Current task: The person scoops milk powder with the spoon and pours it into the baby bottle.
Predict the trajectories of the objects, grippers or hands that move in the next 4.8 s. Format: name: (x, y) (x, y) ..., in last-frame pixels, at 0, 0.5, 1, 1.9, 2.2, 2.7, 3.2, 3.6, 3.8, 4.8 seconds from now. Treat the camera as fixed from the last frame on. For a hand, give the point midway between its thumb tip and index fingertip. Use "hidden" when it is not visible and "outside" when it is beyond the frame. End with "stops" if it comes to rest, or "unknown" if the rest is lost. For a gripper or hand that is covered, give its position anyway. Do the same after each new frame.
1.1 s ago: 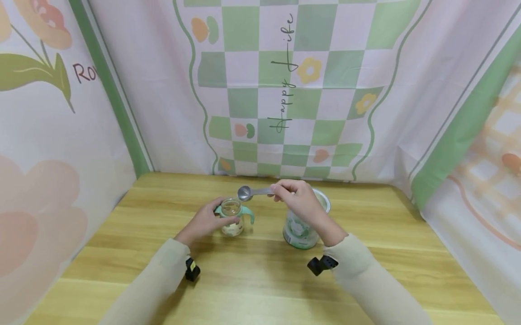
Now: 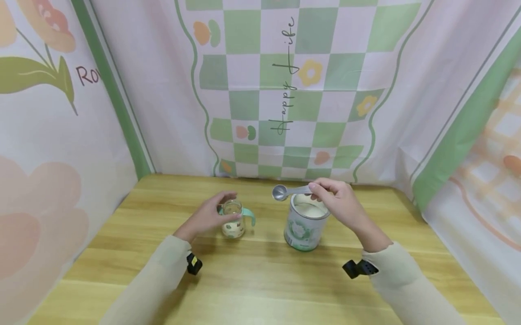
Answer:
metal measuring spoon: (292, 191) (305, 191) (317, 196) (318, 204) (318, 205) (317, 207) (316, 208) (314, 210) (313, 212) (314, 207)
left hand: (250, 203) (261, 197) (282, 199) (312, 205) (316, 203) (323, 207) stops
right hand: (319, 189) (332, 190) (343, 194) (340, 200) (338, 202) (336, 203) (332, 207) (327, 213) (326, 213) (331, 202)

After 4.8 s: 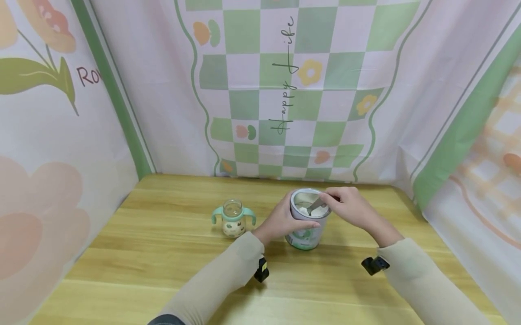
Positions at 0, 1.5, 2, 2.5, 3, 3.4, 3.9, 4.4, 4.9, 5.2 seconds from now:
metal measuring spoon: (314, 206) (315, 202) (318, 197) (321, 194) (318, 192) (314, 190) (301, 188) (283, 188) (271, 190) (266, 191)
left hand: (323, 206) (323, 207) (322, 207) (321, 206) (316, 203) (308, 199) (289, 190) (257, 189) (247, 204) (249, 208)
right hand: (332, 201) (336, 196) (346, 193) (347, 189) (346, 189) (342, 188) (330, 186) (311, 188) (298, 189) (293, 190)

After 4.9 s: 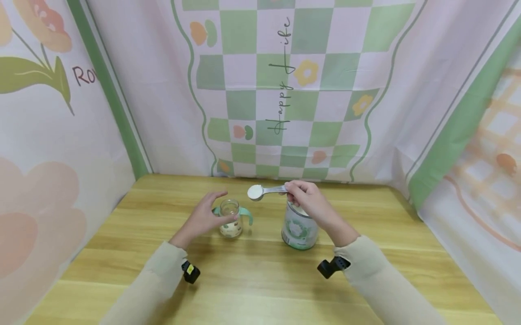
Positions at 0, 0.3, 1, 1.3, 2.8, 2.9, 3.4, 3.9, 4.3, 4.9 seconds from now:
metal measuring spoon: (268, 190) (262, 191) (253, 192) (247, 195) (239, 207) (238, 207) (238, 208) (238, 207) (238, 207) (240, 203)
right hand: (295, 189) (289, 190) (277, 191) (270, 194) (256, 211) (257, 212) (259, 216) (259, 216) (260, 214) (260, 210)

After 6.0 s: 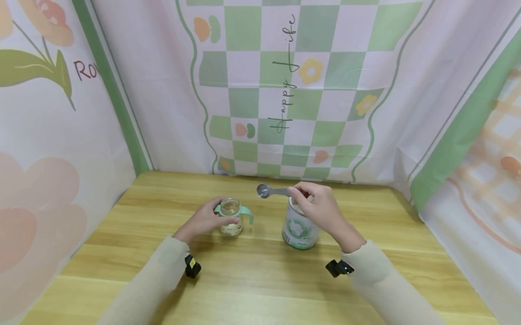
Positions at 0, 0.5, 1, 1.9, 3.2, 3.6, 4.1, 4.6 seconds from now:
metal measuring spoon: (275, 191) (298, 192) (315, 194) (315, 199) (314, 206) (312, 209) (308, 211) (310, 206)
right hand: (300, 194) (325, 194) (339, 195) (337, 199) (330, 205) (327, 211) (321, 214) (326, 206)

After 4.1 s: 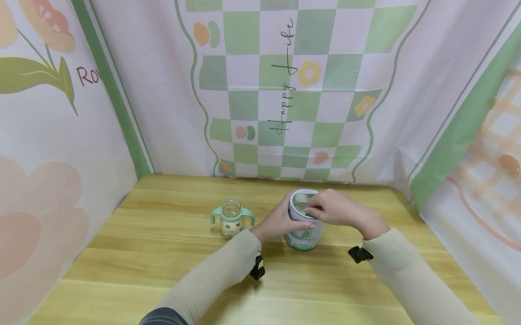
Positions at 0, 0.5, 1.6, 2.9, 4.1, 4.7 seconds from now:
metal measuring spoon: (309, 211) (310, 207) (312, 204) (318, 197) (306, 189) (291, 189)
left hand: (321, 208) (321, 208) (319, 207) (314, 204) (285, 191) (255, 197)
right hand: (321, 214) (326, 206) (336, 202) (344, 194) (336, 188) (320, 188)

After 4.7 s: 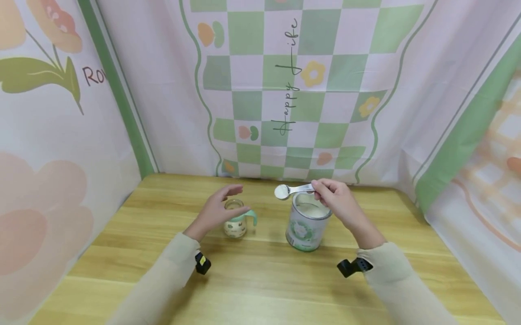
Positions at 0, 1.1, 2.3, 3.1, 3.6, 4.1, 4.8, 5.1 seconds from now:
metal measuring spoon: (294, 190) (260, 191) (246, 201) (243, 209) (243, 209) (243, 208) (245, 203) (246, 201)
left hand: (257, 197) (252, 211) stops
right hand: (323, 189) (288, 190) (265, 199) (260, 212) (262, 216) (261, 216) (263, 210) (266, 205)

